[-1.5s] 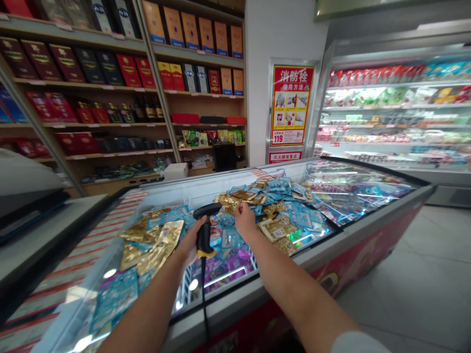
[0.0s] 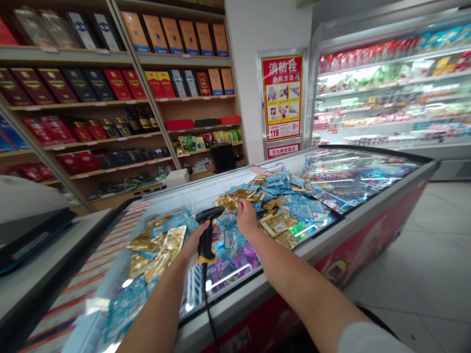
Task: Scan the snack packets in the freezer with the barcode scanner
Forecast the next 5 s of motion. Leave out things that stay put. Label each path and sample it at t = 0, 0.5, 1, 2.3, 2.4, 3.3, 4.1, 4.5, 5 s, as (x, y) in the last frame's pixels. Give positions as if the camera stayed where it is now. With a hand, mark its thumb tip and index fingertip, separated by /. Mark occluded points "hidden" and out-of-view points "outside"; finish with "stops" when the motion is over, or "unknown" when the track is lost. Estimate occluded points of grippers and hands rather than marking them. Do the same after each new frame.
black and yellow barcode scanner: (207, 233) (206, 232) (204, 231) (198, 230) (200, 233) (201, 233) (201, 231) (197, 230) (197, 230)
gold snack packet: (230, 203) (228, 204) (213, 228) hidden hidden hidden hidden hidden hidden
blue snack packet: hidden hidden hidden (227, 212) (228, 210) (228, 210) (218, 229) hidden hidden
blue snack packet: hidden hidden hidden (233, 243) (233, 243) (233, 243) (233, 243) (230, 240) (230, 224)
left hand: (210, 222)/(216, 227) (208, 220)/(217, 227) (205, 219)/(213, 227) (199, 220)/(208, 220) (202, 221)/(210, 223) (203, 222)/(209, 225) (203, 221)/(211, 222) (200, 220)/(207, 220) (200, 220)/(206, 220)
right hand: (241, 205)/(237, 203) (236, 205)/(234, 203) (215, 230)/(211, 233) (233, 217)/(232, 212) (235, 214)/(232, 210) (237, 213)/(234, 209) (225, 226)/(221, 226) (231, 247)/(226, 232) (232, 233)/(227, 216)

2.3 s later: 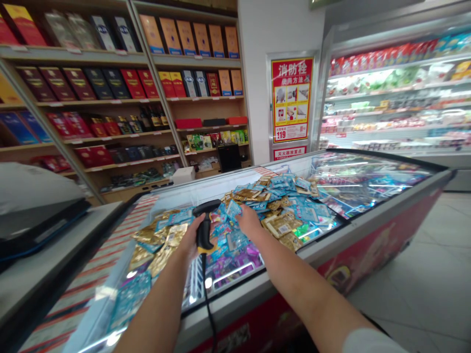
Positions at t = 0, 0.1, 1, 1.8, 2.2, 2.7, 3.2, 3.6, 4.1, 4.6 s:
blue snack packet: (232, 210) (233, 209) (233, 208) (223, 226) hidden hidden hidden hidden hidden hidden
blue snack packet: (237, 240) (237, 240) (237, 240) (237, 240) (234, 238) (234, 222) (235, 210) (235, 208) (232, 214) (233, 214)
right hand: (238, 215)/(237, 211) (239, 212)/(237, 208) (241, 211)/(238, 207) (230, 223)/(225, 223) (235, 245)/(230, 230) (236, 231)/(232, 214) (236, 209)/(239, 206) (239, 212)/(239, 204) (238, 214)/(236, 215) (240, 211)/(237, 211)

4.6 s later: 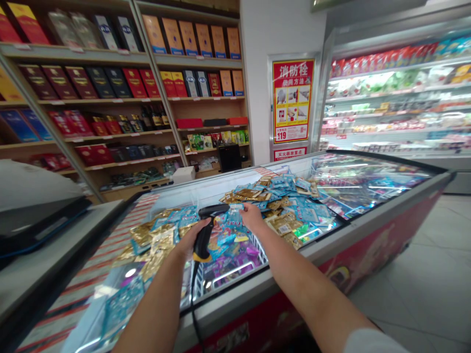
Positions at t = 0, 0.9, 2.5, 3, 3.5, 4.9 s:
black and yellow barcode scanner: (205, 231) (206, 232) (201, 223) (205, 231) (204, 228) (208, 229)
blue snack packet: hidden hidden (233, 211) (234, 210) (235, 206) (222, 227)
left hand: (211, 219)/(216, 223) (212, 219)/(220, 218) (202, 214)/(211, 216) (210, 218)/(215, 225) stops
right hand: (240, 211)/(237, 211) (237, 212)/(234, 211) (236, 215)/(236, 211) (241, 211)/(239, 208) (241, 213)/(241, 208) (225, 230)/(225, 233)

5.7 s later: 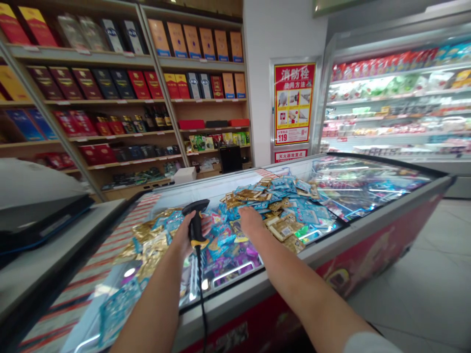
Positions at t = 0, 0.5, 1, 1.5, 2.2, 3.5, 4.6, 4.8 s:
black and yellow barcode scanner: (196, 222) (200, 228) (193, 224) (197, 224) (203, 229) (208, 227) (199, 226) (199, 227)
blue snack packet: hidden (234, 214) (238, 205) (230, 217) (233, 209) (221, 227) hidden hidden
left hand: (196, 213)/(205, 215) (205, 216)/(210, 221) (195, 214)/(201, 218) (199, 212)/(207, 217) (207, 216)/(212, 222) (210, 216)/(219, 222) (200, 214)/(206, 219) (199, 215)/(206, 220)
right hand: (244, 216)/(240, 215) (246, 218)/(241, 214) (246, 203)/(245, 202) (237, 217)/(235, 215) (242, 215)/(240, 210) unknown

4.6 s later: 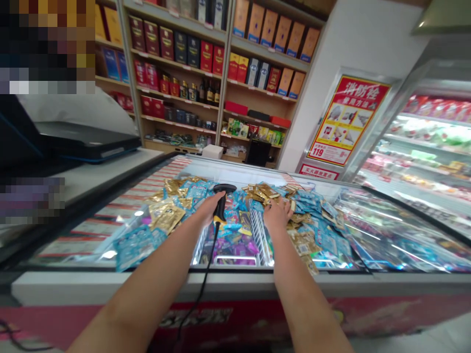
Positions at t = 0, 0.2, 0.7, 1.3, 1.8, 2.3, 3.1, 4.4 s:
left hand: (226, 192)/(229, 199) (225, 192)/(229, 199) (227, 193)/(230, 200) (232, 195)/(234, 203) (231, 195)/(234, 203) (235, 196)/(233, 207) (234, 194)/(237, 208) (228, 189)/(230, 196)
right hand: (269, 206)/(271, 200) (267, 203)/(272, 196) (261, 211)/(258, 208) (247, 211)/(255, 199) (264, 203)/(264, 202) (261, 204)/(261, 202) (251, 204)/(250, 212) (263, 206)/(259, 208)

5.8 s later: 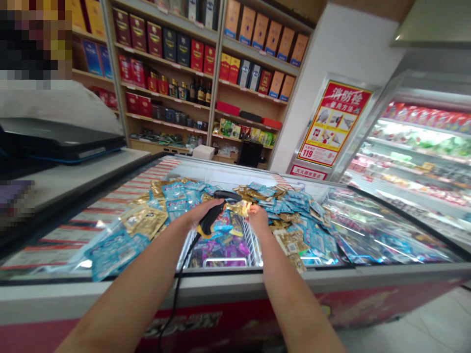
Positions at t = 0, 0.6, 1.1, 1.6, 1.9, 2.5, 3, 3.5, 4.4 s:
black and yellow barcode scanner: (213, 212) (213, 212) (215, 212) (208, 205) (205, 200) (224, 191) (207, 186) (213, 200) (219, 217)
gold snack packet: (240, 208) (238, 208) (230, 212) (216, 206) hidden hidden hidden hidden hidden
left hand: (224, 199)/(224, 210) (224, 200)/(223, 209) (226, 199)/(229, 207) (215, 194)/(216, 200) (210, 191)/(213, 194) (225, 183)/(229, 186) (207, 181)/(213, 182) (214, 191)/(220, 194) (225, 206)/(227, 218)
right hand: (248, 211)/(245, 211) (248, 211)/(245, 210) (235, 215)/(234, 215) (246, 212)/(245, 207) (242, 214)/(239, 210) (235, 211)/(240, 208) (235, 213)/(239, 207) (233, 218)/(239, 201) (248, 209)/(248, 202)

